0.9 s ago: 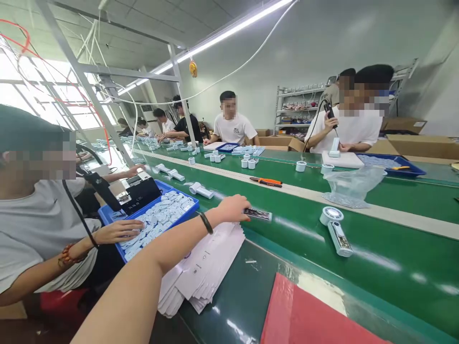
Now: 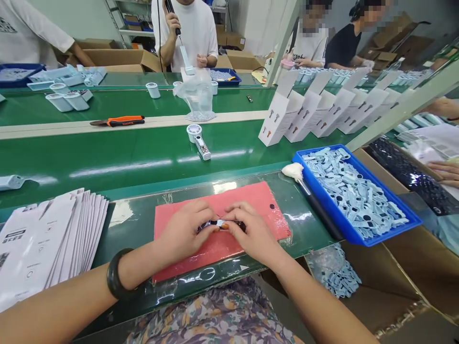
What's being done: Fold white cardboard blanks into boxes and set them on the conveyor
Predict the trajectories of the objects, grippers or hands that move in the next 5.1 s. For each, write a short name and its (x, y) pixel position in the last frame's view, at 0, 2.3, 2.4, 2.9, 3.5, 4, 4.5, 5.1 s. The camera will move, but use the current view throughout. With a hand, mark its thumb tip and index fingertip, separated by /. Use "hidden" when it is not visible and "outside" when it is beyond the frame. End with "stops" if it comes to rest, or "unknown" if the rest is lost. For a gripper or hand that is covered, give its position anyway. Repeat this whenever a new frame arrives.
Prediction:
light blue handheld fan: (214, 226) (186, 146) stops
light blue handheld fan: (10, 183) hidden hidden (197, 206) (191, 223) (196, 242) (204, 244) (167, 158)
small light blue cover plate: hidden hidden hidden (238, 216) (203, 220) (206, 237) (207, 239) hidden

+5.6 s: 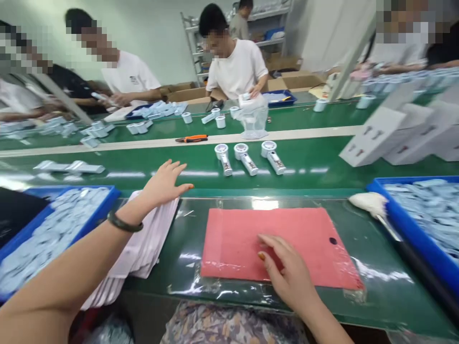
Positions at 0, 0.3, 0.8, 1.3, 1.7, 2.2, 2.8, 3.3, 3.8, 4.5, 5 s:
white cardboard box blank: (129, 244) (129, 244) (121, 278) (126, 275) (127, 269) (118, 295) outside outside outside hidden hidden
left hand: (189, 186)/(187, 168) (148, 237)/(141, 221) (161, 277)/(167, 254) (149, 285)/(162, 269) (143, 277)/(156, 261) (143, 295)/(156, 281) (138, 319)/(158, 280) outside/(190, 317) outside (255, 310)/(235, 234) (266, 260)/(293, 283)
right hand: (263, 253)/(256, 240) (260, 254)/(254, 244) (196, 219)/(198, 208) (190, 211)/(191, 215) (197, 211)/(194, 209) (186, 233)/(179, 235) (214, 335)/(194, 338) outside outside outside (329, 335)/(332, 305)

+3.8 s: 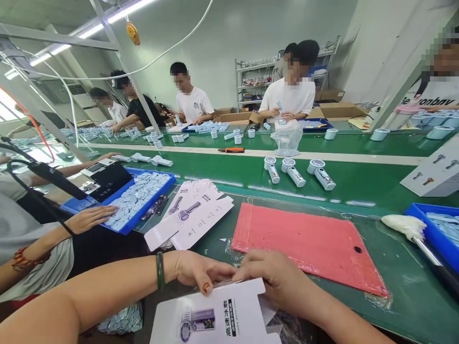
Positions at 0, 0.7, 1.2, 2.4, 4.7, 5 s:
white cardboard box blank: (212, 317) (299, 216) (351, 229) (305, 204) hidden (361, 162)
left hand: (206, 311)/(243, 297) (281, 246)/(268, 205) (291, 222)/(308, 196) (294, 217)/(293, 202) unknown
right hand: (245, 280)/(230, 289) (294, 238)/(299, 214) (325, 219)/(327, 205) (290, 236)/(305, 193) unknown

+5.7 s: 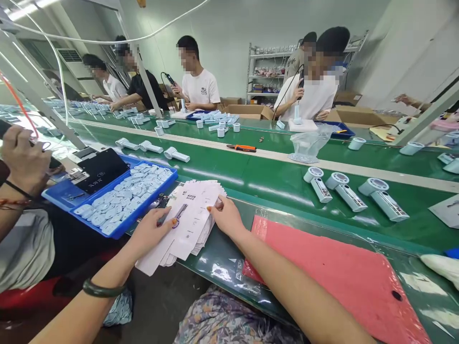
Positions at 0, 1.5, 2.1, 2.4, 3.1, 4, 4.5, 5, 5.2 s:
white cardboard box blank: hidden (188, 225) (181, 235) (191, 241) (240, 300) outside (304, 333) (333, 307) (344, 295)
stack of white cardboard blanks: (183, 222) (197, 234) (211, 228) stops
left hand: (176, 219)/(172, 210) (197, 252)/(197, 224) (180, 220)/(175, 202) (187, 212)/(186, 200) (228, 260)/(232, 249) outside/(288, 310) unknown
right hand: (210, 209)/(212, 203) (218, 219)/(217, 210) (209, 232)/(206, 218) (239, 209)/(240, 199) (298, 333)/(277, 315) (295, 304)/(283, 292) unknown

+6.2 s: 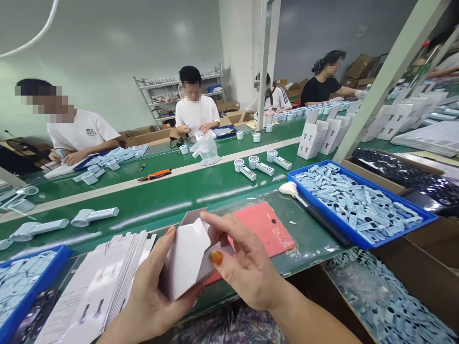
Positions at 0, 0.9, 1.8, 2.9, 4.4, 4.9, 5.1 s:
white cardboard box blank: (192, 255) (197, 269) (210, 251) (224, 240) (240, 157) stops
white cardboard box blank: (90, 296) (90, 296) (90, 296) (90, 296) (90, 296) (81, 312) (88, 306)
left hand: (190, 276)/(168, 230) (198, 281)/(183, 265) (174, 251)/(176, 249) (197, 271)/(186, 213) (108, 301)/(99, 285) (113, 328)/(114, 295) (109, 327)/(104, 292)
right hand: (210, 258)/(205, 215) (195, 280)/(193, 258) (181, 304)/(187, 224) (199, 277)/(204, 209) (217, 191)/(222, 182) (148, 246)/(150, 245) (149, 262)/(149, 254)

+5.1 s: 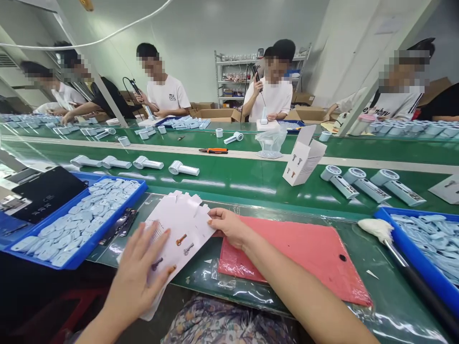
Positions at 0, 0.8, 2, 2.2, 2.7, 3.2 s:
white cardboard box blank: (172, 244) (224, 331) hidden hidden hidden hidden
left hand: (168, 260)/(170, 231) (198, 324)/(219, 287) (234, 299)/(220, 231) (239, 300)/(249, 264) (239, 304)/(266, 282) (253, 307)/(237, 283)
right hand: (204, 225)/(204, 218) (232, 343)/(222, 321) (271, 269)/(268, 234) (258, 277)/(262, 255) (300, 273)/(279, 238) outside/(308, 268)

